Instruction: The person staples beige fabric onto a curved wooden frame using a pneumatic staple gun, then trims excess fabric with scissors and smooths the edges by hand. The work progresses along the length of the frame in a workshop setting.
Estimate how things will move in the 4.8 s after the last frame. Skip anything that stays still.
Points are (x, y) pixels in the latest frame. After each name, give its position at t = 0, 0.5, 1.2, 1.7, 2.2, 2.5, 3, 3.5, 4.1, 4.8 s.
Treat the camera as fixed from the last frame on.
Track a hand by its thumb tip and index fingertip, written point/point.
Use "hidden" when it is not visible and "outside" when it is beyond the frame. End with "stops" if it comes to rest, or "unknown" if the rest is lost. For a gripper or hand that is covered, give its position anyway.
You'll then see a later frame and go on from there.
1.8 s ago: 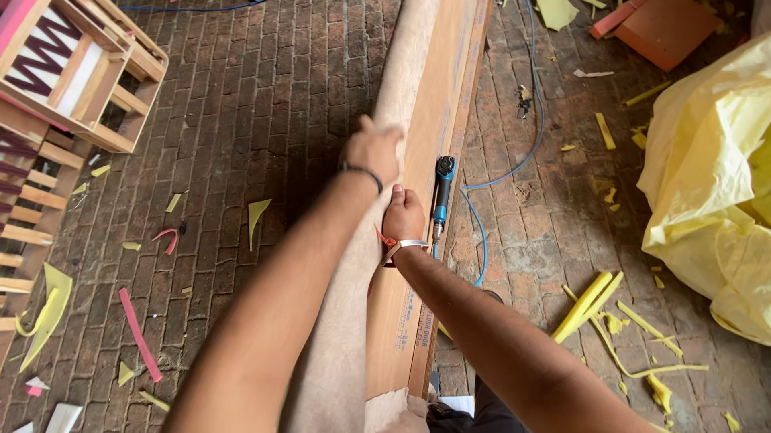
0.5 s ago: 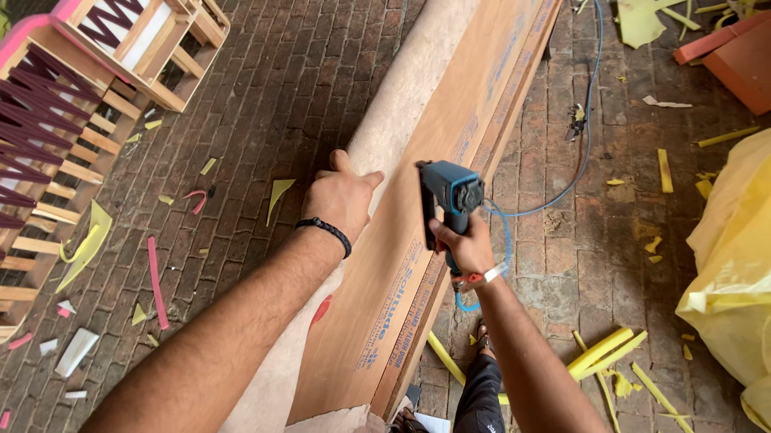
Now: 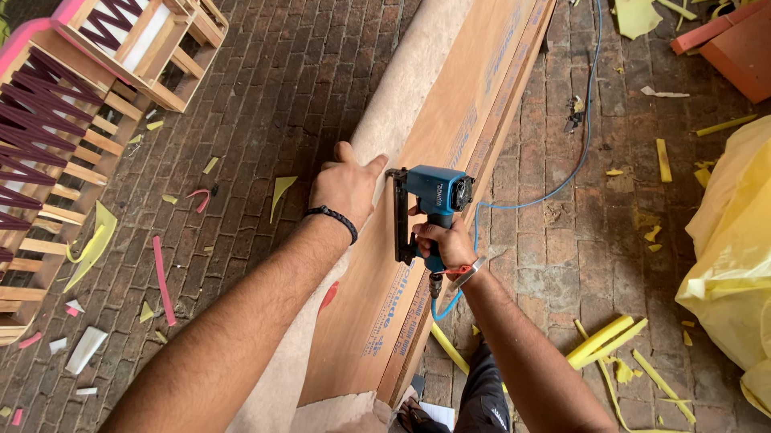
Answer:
blue pneumatic staple gun: (431, 207) (420, 245) (428, 257) (428, 258) (416, 277) (416, 277) (416, 277) (416, 277) (429, 263) (408, 258)
beige upholstery fabric: (371, 156) (376, 153) (377, 154) (372, 168) (324, 266) (317, 276) (335, 251) (343, 225) (342, 222) (345, 207)
left hand: (361, 207)/(380, 156) (359, 219)/(381, 155) (359, 210)/(383, 154) (371, 205)/(369, 140) (278, 280)/(300, 251) (277, 294)/(297, 258) (366, 186)/(372, 134) (334, 264)/(349, 236) (329, 282)/(349, 238) (328, 285)/(347, 237)
right hand: (415, 228)/(409, 212) (404, 260)/(407, 255) (415, 258)/(432, 253) (412, 260)/(430, 259) (347, 267)/(335, 278) (360, 246)/(343, 260) (361, 257)/(354, 269) (363, 257)/(357, 270) (411, 269)/(438, 265) (394, 256)/(400, 253)

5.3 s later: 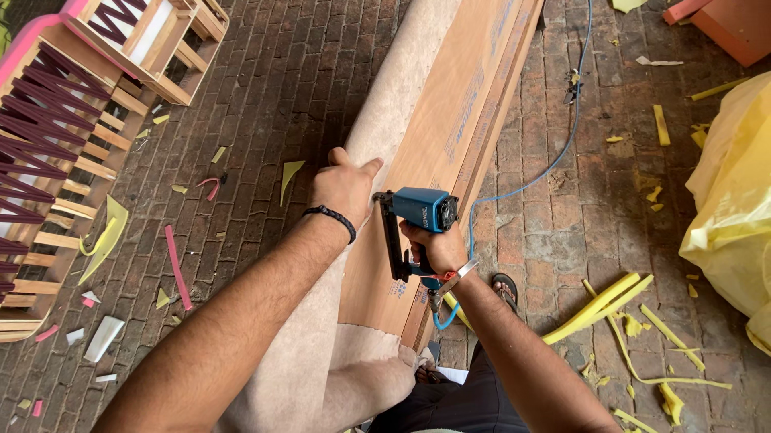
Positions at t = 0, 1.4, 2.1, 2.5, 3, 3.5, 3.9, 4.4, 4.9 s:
blue pneumatic staple gun: (417, 225) (441, 223) (441, 223) (441, 223) (441, 223) (439, 220) (440, 241) (407, 255) (400, 294)
beige upholstery fabric: (376, 138) (367, 137) (342, 236) (355, 237) (358, 194) (351, 190) (349, 187) (356, 185) (354, 193)
left hand: (358, 202)/(376, 159) (363, 192)/(352, 133) (308, 283)/(303, 236) (366, 197)/(382, 173) (345, 257)/(349, 225) (330, 278)/(349, 220) (331, 275)/(349, 217) (336, 274)/(349, 216) (335, 281)/(352, 217)
right hand: (404, 227)/(406, 227) (399, 225)/(401, 227) (368, 248)/(366, 257) (377, 253)/(375, 259) (364, 260)/(360, 264) (414, 237)/(439, 227) (422, 251)/(425, 254) (395, 282)/(392, 265) (388, 318)/(392, 313)

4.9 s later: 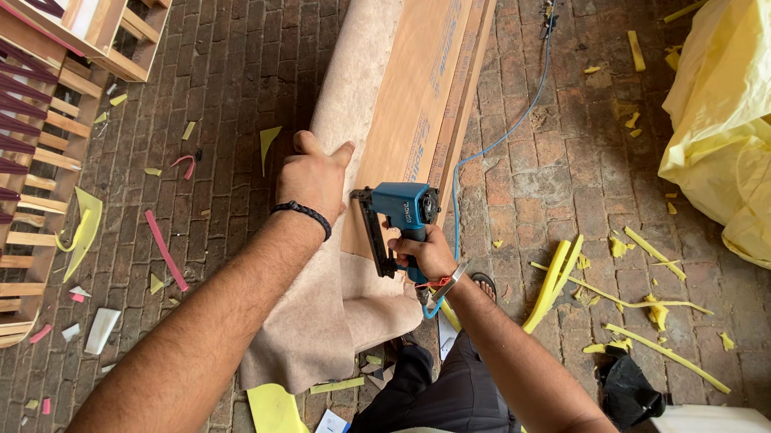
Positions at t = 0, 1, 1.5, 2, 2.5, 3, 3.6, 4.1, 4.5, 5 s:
blue pneumatic staple gun: (399, 220) (421, 194) (421, 194) (421, 194) (421, 194) (422, 184) (422, 193) (388, 235) (382, 262) (420, 246)
beige upholstery fabric: (343, 114) (345, 116) (343, 182) (339, 189) (336, 159) (323, 158) (322, 155) (331, 157) (332, 162) (332, 171)
left hand: (334, 208)/(344, 141) (321, 165)/(343, 140) (313, 190)/(304, 144) (311, 209)/(294, 157) (328, 226)/(332, 190) (320, 246)/(326, 184) (316, 249)/(327, 182) (318, 250)/(328, 187) (316, 257)/(329, 190) (313, 259)/(290, 233)
right hand: (390, 242)/(393, 238) (381, 215)/(376, 223) (347, 217)/(356, 235) (351, 216)/(355, 233) (345, 227)/(336, 234) (400, 197)/(417, 190) (406, 198)/(415, 205) (383, 251)/(382, 240) (381, 285)/(379, 264) (413, 263)/(415, 255)

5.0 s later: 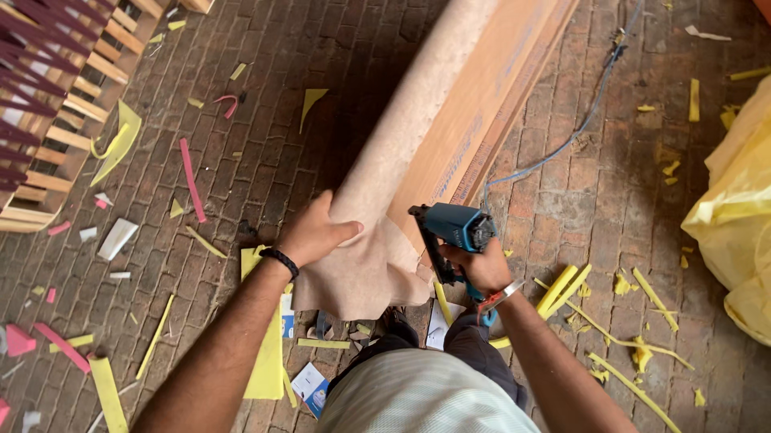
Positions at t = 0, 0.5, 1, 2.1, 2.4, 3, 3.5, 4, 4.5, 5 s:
blue pneumatic staple gun: (453, 238) (468, 231) (529, 187) (543, 108) (588, 93) (617, 2) outside outside outside (471, 58)
beige upholstery fabric: (392, 150) (421, 113) outside stops
left hand: (360, 225)/(340, 197) (392, 173)/(376, 122) (444, 72)/outside (392, 129)/(350, 118) (454, 34)/(421, 14) outside outside outside outside (314, 134)/(311, 154)
right hand: (444, 251)/(446, 245) (455, 245)/(460, 239) (517, 196)/(520, 192) (535, 120)/(527, 109) (584, 104)/(583, 102) (610, 6)/(610, 11) outside outside outside (481, 63)/(477, 61)

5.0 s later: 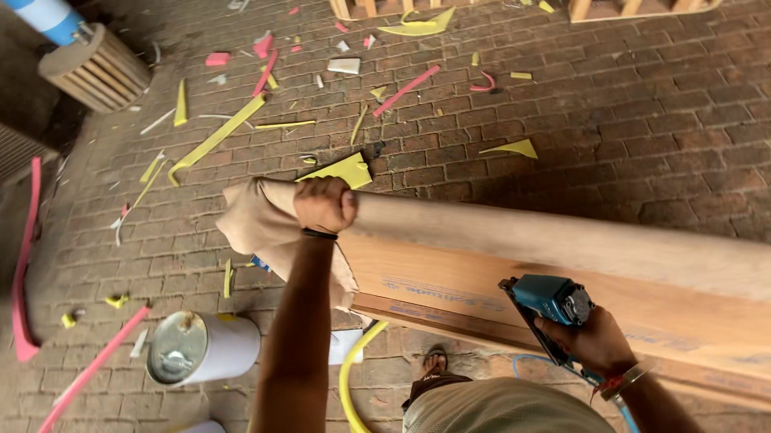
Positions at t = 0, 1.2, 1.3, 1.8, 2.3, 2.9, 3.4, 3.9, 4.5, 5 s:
blue pneumatic staple gun: (548, 308) (590, 399) outside outside outside outside hidden hidden hidden hidden
left hand: (349, 186)/(343, 191) (624, 277)/(587, 248) (682, 295)/(648, 260) outside outside outside unknown
right hand: (539, 322)/(551, 317) (571, 405)/(585, 406) outside outside outside outside unknown

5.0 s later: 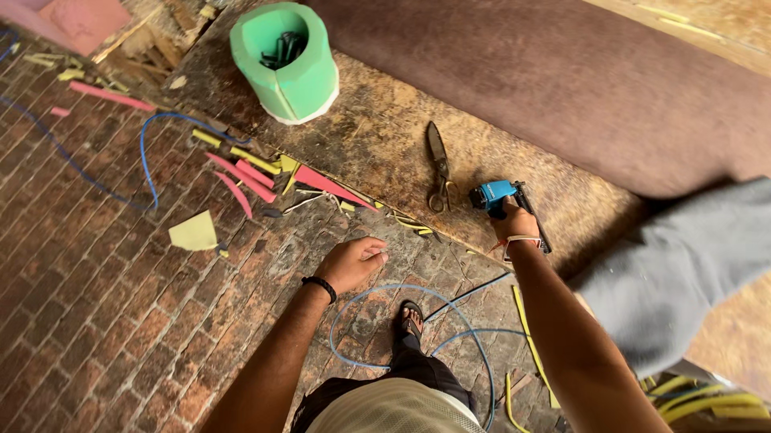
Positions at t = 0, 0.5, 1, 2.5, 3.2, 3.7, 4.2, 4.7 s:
large metal scissors: (441, 171) (438, 165) (425, 195) outside outside outside outside outside
left hand: (385, 258)/(383, 247) (370, 256)/(368, 244) (336, 280)/(334, 264) outside outside outside outside outside
right hand: (489, 220)/(505, 198) (429, 196)/(443, 176) (416, 196)/(419, 207) outside outside outside outside outside

